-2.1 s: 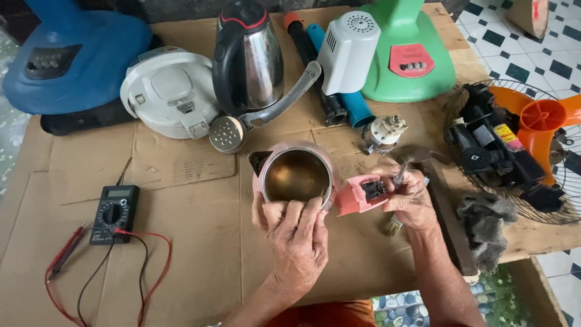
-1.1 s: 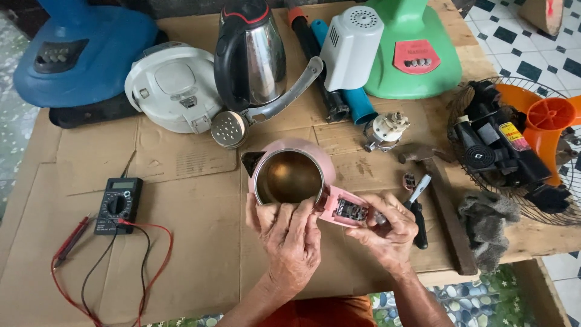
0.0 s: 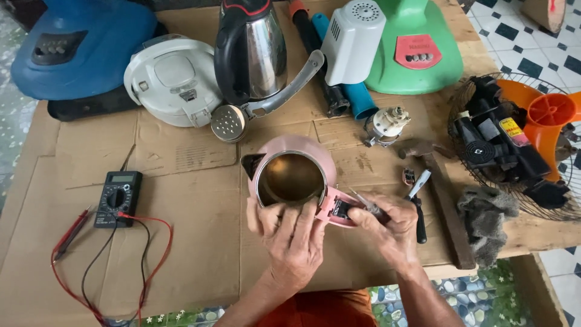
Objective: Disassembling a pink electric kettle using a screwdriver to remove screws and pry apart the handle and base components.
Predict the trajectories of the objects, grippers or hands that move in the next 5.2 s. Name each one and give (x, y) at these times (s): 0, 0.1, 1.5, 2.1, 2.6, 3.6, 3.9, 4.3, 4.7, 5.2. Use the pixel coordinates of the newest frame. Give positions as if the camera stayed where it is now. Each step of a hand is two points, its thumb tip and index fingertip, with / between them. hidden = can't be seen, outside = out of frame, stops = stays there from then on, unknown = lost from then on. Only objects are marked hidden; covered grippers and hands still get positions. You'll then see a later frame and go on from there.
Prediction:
pink electric kettle body: (291, 174) (290, 174) (286, 183) (281, 189) (277, 185) (277, 175) (275, 169) (271, 166) (253, 165) (223, 169)
pink kettle handle with black switch: (340, 209) (340, 208) (332, 221) (320, 238) (321, 233) (325, 213) (326, 205) (325, 203) (306, 186) (286, 168)
small clear-handled screwdriver: (369, 205) (366, 202) (344, 202) (323, 216) (322, 211) (324, 190) (322, 183) (321, 179) (313, 158) (290, 149)
left hand: (323, 217)/(314, 202) (323, 214)/(315, 203) (309, 228)/(307, 218) (287, 259)/(298, 230) (297, 237)/(294, 225) (304, 213)/(300, 208) (293, 205)/(294, 205) (289, 206)/(292, 199) (270, 199)/(274, 192) (252, 187)/(253, 179)
right hand: (351, 214)/(353, 194) (349, 210)/(351, 191) (344, 217)/(332, 197) (336, 235)/(324, 213) (335, 229)/(324, 209) (332, 204)/(324, 190) (336, 196)/(324, 182) (334, 192)/(324, 181) (315, 171)/(312, 162) (295, 181)/(287, 146)

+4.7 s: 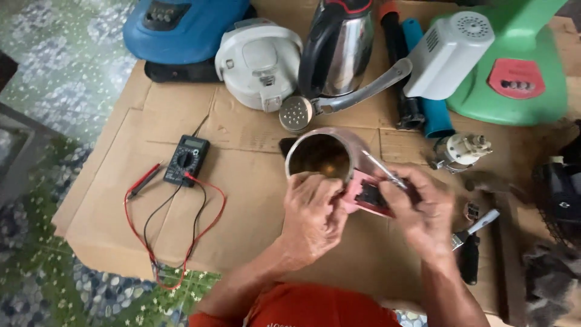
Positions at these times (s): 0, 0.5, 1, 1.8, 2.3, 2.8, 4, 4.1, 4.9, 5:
pink electric kettle body: (325, 162) (297, 159) (297, 156) (298, 157) (298, 164) (300, 172) (300, 192) stops
pink kettle handle with black switch: (370, 194) (351, 172) (356, 163) (353, 160) (351, 160) (350, 159) (346, 157) (346, 156) (337, 148) (337, 148)
small clear-handled screwdriver: (385, 170) (360, 154) (374, 146) (380, 151) (372, 155) (373, 149) (358, 147) (358, 146) hidden hidden
left hand: (333, 199)/(340, 193) (320, 182)/(321, 175) (330, 174)/(325, 168) (329, 170)/(327, 163) (313, 173)/(318, 172) (324, 156)/(317, 155) (322, 150)/(322, 146) (321, 148)/(325, 141) (317, 152)/(314, 146) (316, 153)/(311, 148)
right hand: (384, 183)/(382, 173) (356, 187)/(358, 151) (368, 175)/(360, 152) (359, 172)/(363, 157) (349, 172)/(357, 153) (350, 171)/(358, 153) (335, 163)/(337, 144) (335, 162)/(337, 143) (351, 171)/(353, 162) (368, 162)/(371, 145)

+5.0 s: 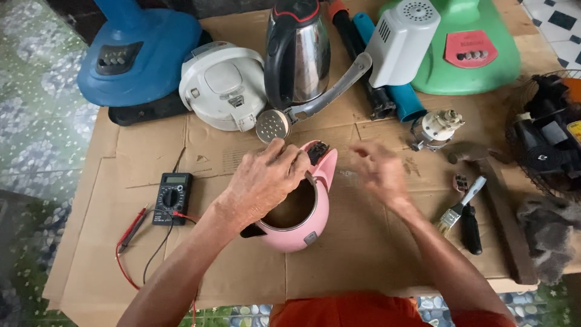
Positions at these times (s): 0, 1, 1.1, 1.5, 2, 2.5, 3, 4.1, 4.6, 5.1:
pink electric kettle body: (291, 211) (286, 220) (286, 219) (287, 216) (291, 217) (293, 217) (299, 213) (301, 225) stops
pink kettle handle with black switch: (320, 157) (303, 154) (304, 153) (302, 156) (303, 155) (304, 152) (304, 156) (308, 158) (305, 166) (307, 167)
left hand: (302, 166)/(296, 162) (282, 167)/(287, 162) (281, 165)/(289, 157) (290, 170)/(282, 159) (292, 167)/(281, 159) (291, 171)/(282, 159) (299, 171)/(283, 169) (297, 178)/(277, 191) (297, 184)/(277, 191) (300, 190)/(280, 198)
right hand: (354, 161)/(353, 144) (304, 178)/(301, 167) (303, 178)/(303, 168) (318, 169)/(301, 167) (307, 169)/(299, 161) (306, 159)/(303, 153) (305, 166)/(305, 160) (319, 164)/(318, 161) (312, 174)/(309, 171) (317, 174)/(313, 171)

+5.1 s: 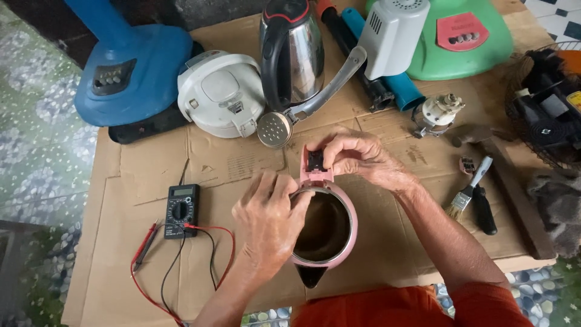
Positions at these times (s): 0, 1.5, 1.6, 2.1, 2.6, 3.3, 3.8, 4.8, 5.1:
right hand: (327, 170)/(322, 168) (334, 179)/(334, 183) (331, 180)/(334, 182) (332, 179)/(336, 180) (332, 176)/(333, 179) (331, 184)/(334, 181) (328, 179)/(331, 175) (331, 183)/(335, 181) (332, 184)/(336, 182)

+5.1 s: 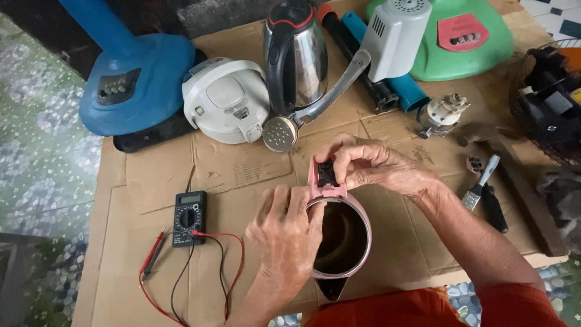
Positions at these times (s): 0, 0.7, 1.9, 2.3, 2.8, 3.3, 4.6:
pink electric kettle body: (334, 236) (335, 237) (345, 223) (362, 217) (386, 209) stops
pink kettle handle with black switch: (327, 178) (327, 178) (339, 159) (362, 149) (388, 140) (391, 141) (389, 145)
left hand: (315, 187)/(302, 205) (316, 184)/(306, 203) (317, 175)/(308, 191) (331, 166)/(323, 183) (349, 160)/(348, 183) (349, 160)/(351, 189) (361, 160)/(356, 179)
right hand: (341, 187)/(345, 186) (343, 186)/(346, 187) (354, 169)/(352, 171) (379, 159)/(375, 162) (404, 155)/(401, 152) (406, 158)/(409, 156) (404, 160)/(405, 156)

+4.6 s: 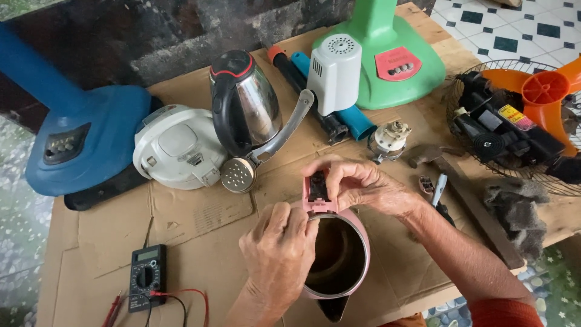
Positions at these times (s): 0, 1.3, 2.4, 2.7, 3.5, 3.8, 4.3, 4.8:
left hand: (301, 205)/(296, 226) (313, 206)/(296, 223) (302, 208)/(300, 232) (303, 209)/(300, 227) (302, 212)/(301, 237) (303, 211)/(299, 233) stops

